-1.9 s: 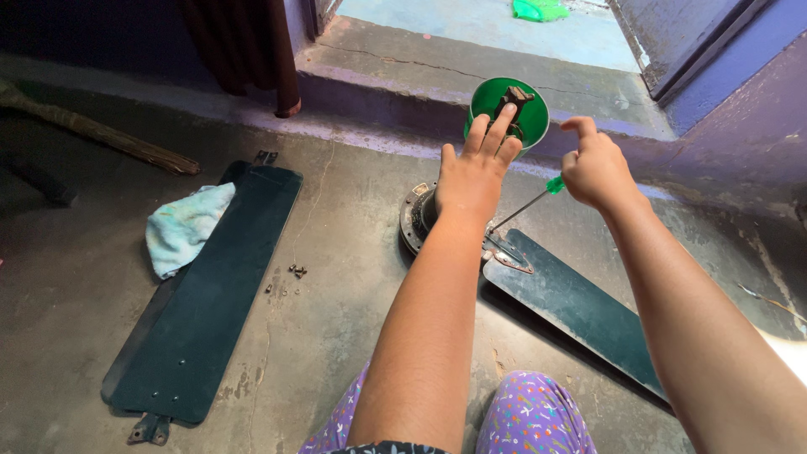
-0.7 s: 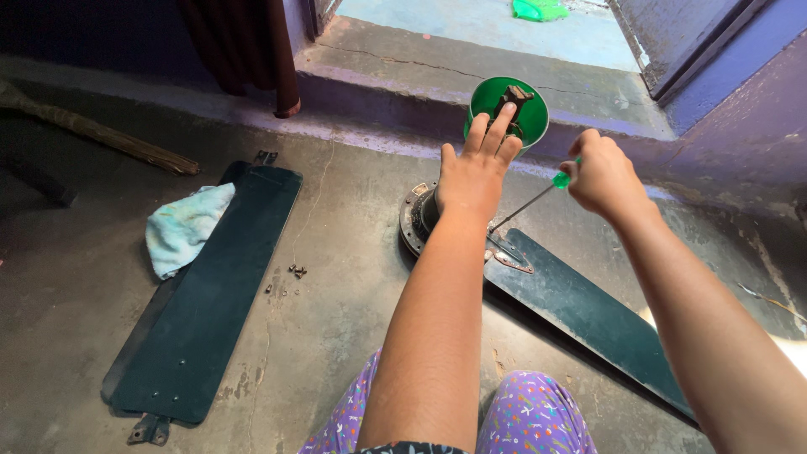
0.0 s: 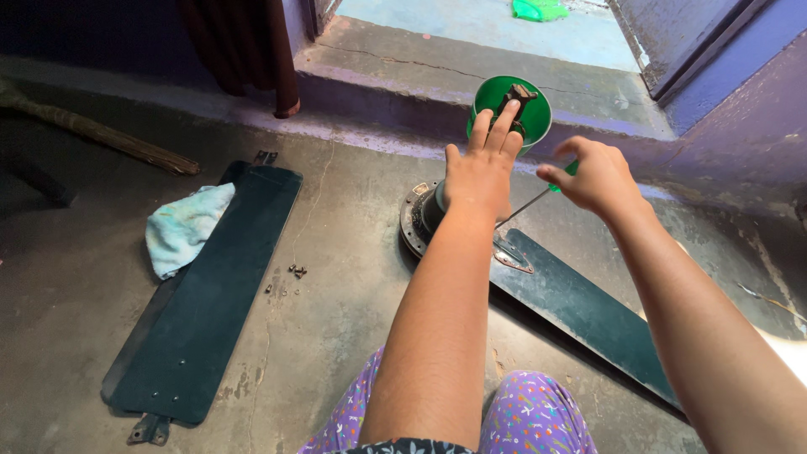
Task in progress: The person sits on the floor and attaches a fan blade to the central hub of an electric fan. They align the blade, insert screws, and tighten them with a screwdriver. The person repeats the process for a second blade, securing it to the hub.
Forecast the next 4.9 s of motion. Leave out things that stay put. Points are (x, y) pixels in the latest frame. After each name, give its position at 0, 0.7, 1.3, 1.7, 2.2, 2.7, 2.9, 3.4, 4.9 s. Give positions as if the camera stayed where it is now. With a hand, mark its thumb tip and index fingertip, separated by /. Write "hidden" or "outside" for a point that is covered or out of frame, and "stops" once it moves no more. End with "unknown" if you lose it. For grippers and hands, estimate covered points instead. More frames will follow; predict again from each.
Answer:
green-handled screwdriver: (545, 193) (543, 189) (539, 182) (531, 181) (549, 191) (546, 201) (542, 201) (533, 203) (536, 189)
left hand: (493, 197)/(513, 142) (511, 126)/(536, 76) (504, 135)/(521, 88) (504, 138)/(521, 88) (499, 138)/(523, 87) (505, 149)/(527, 82) (518, 165)/(530, 87) (515, 155)/(529, 83) (510, 158)/(524, 87)
right hand: (547, 172)/(562, 152) (560, 161)/(549, 157) (559, 137)/(552, 145) (538, 151)/(533, 155) (561, 159)/(589, 161) (550, 196)/(567, 194) (547, 199)/(561, 200) (547, 208)/(544, 198) (541, 160)/(560, 145)

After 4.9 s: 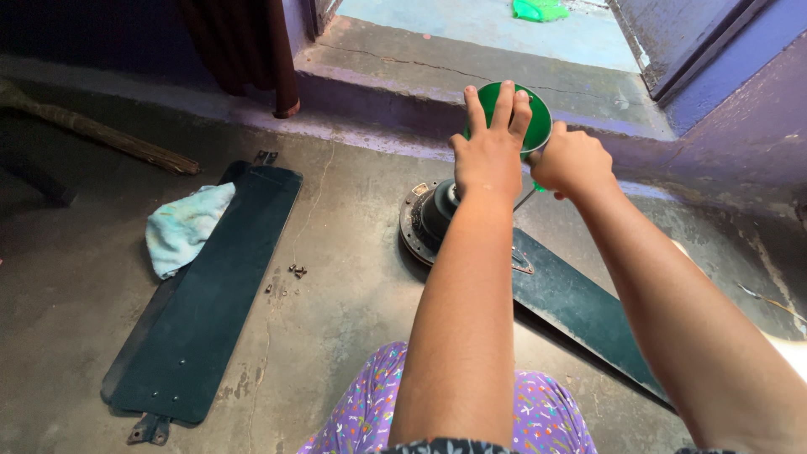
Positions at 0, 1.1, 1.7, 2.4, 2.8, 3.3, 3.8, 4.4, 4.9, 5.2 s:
green-handled screwdriver: (533, 190) (553, 201) (535, 197) (548, 201) (543, 197) (551, 199) (537, 187) (551, 195) (539, 189) (536, 187)
left hand: (507, 159)/(521, 89) (500, 151)/(514, 89) (503, 146)/(518, 92) (498, 150)/(518, 87) (494, 151)/(520, 87) (488, 151)/(519, 86) (495, 155)/(522, 86) (490, 147)/(518, 86) (491, 149)/(516, 91) (491, 155)/(516, 95)
right hand: (539, 161)/(557, 146) (576, 181)/(606, 162) (544, 188)/(544, 164) (569, 198)/(570, 186) (563, 165)/(560, 161) (584, 160)/(597, 166) (554, 169)/(544, 145) (574, 165)/(586, 164) (554, 174)/(553, 168) (545, 157)/(557, 172)

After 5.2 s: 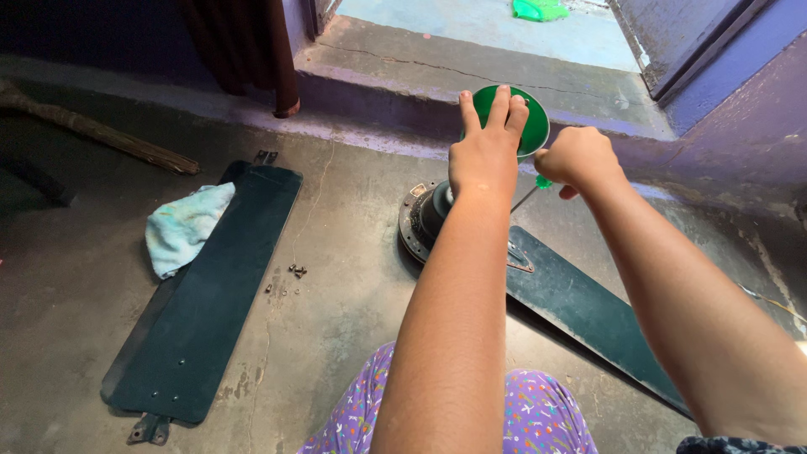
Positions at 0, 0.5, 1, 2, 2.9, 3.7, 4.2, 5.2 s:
green-handled screwdriver: (536, 188) (532, 196) (546, 201) (545, 203) (551, 205) (553, 193) (547, 208) (557, 207)
left hand: (491, 156)/(516, 95) (491, 155)/(512, 98) (490, 158)/(512, 99) (492, 155)/(513, 97) (503, 142)/(512, 91) (493, 144)/(513, 89) stops
right hand: (546, 158)/(558, 173) (557, 187)/(552, 189) (561, 175)/(573, 147) (547, 199)/(567, 178) (566, 186)/(590, 182) (596, 135)/(616, 128) (557, 201)/(575, 206) (577, 211)/(568, 193)

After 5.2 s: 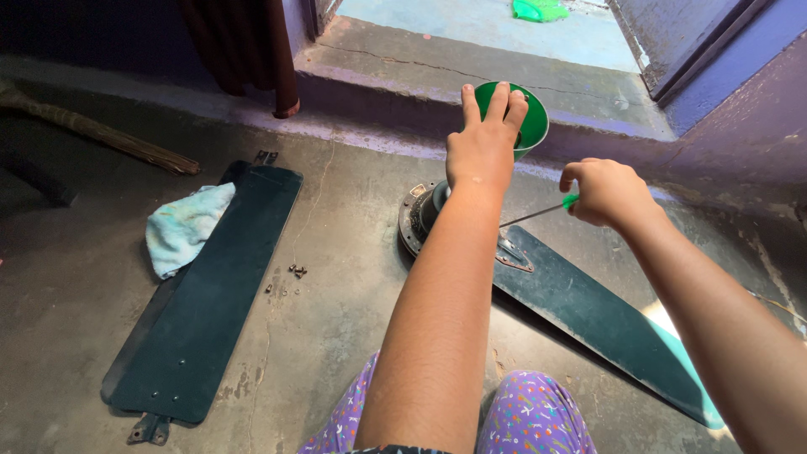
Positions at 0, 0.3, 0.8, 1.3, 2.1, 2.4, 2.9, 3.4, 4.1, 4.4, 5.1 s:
green-handled screwdriver: (556, 207) (556, 219) (550, 213) (549, 216) (557, 207) (557, 206) (560, 176) (574, 223) (428, 289) (405, 294) (400, 304)
right hand: (576, 211)/(567, 193) (562, 201)/(589, 198) (562, 221)/(561, 203) (573, 196)/(589, 200) (585, 167)/(622, 182) (583, 191)/(595, 180) (602, 139)/(614, 120) (615, 182)/(625, 179) (534, 292)/(516, 291) (528, 293)/(518, 290) (487, 296)/(473, 287)

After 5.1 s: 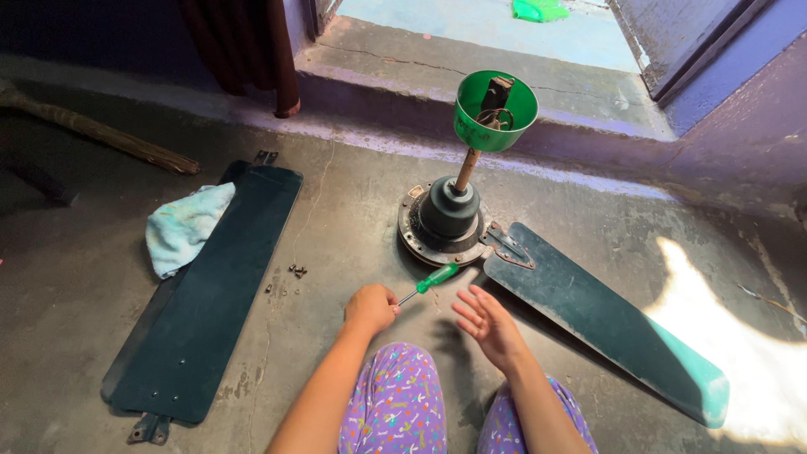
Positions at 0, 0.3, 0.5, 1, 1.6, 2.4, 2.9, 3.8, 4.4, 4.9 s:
green-handled screwdriver: (397, 304) (338, 294) (288, 298) (324, 307) stops
dark green fan blade: (600, 319) (600, 319) (600, 319) (600, 319) (600, 319) (593, 298) (557, 273) (555, 294) stops
left hand: (397, 310)/(394, 307) (342, 304)/(338, 295) (290, 305)/(282, 297) (330, 304)/(322, 299) (382, 283)/(380, 277) (449, 273)/(448, 263) (468, 263)/(461, 245) (428, 296)/(442, 290) (433, 299)/(447, 293) (446, 298)/(444, 295)
right hand: (484, 296)/(471, 287) (428, 297)/(415, 291) (395, 285)/(388, 286) (392, 284)/(384, 288) (544, 287)/(525, 284) (539, 304)/(535, 297) (520, 308)/(509, 308) (442, 305)/(450, 303) (447, 297)/(459, 301) (460, 305)/(466, 303)

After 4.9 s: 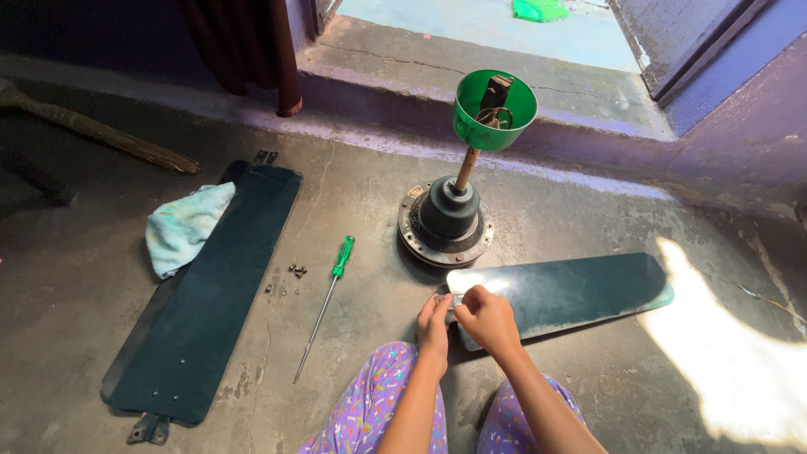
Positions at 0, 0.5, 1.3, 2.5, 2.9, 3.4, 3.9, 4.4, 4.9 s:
small metal screw: hidden hidden (368, 273) (283, 248) (271, 264) hidden hidden hidden hidden
left hand: (446, 298)/(443, 295) (441, 295)/(430, 289) (364, 286)/(361, 269) (288, 263)/(276, 248) (269, 270)/(264, 262) (295, 286)/(291, 282) (295, 283)/(287, 274) (293, 282)/(282, 268) (297, 278)/(291, 267)
right hand: (459, 306)/(466, 304) (482, 303)/(479, 298) (382, 268)/(380, 270) (380, 286)/(384, 299) (375, 288)/(378, 296) (384, 283)/(381, 289) (414, 299)/(410, 302) (425, 300)/(419, 302) (444, 316)/(441, 320)

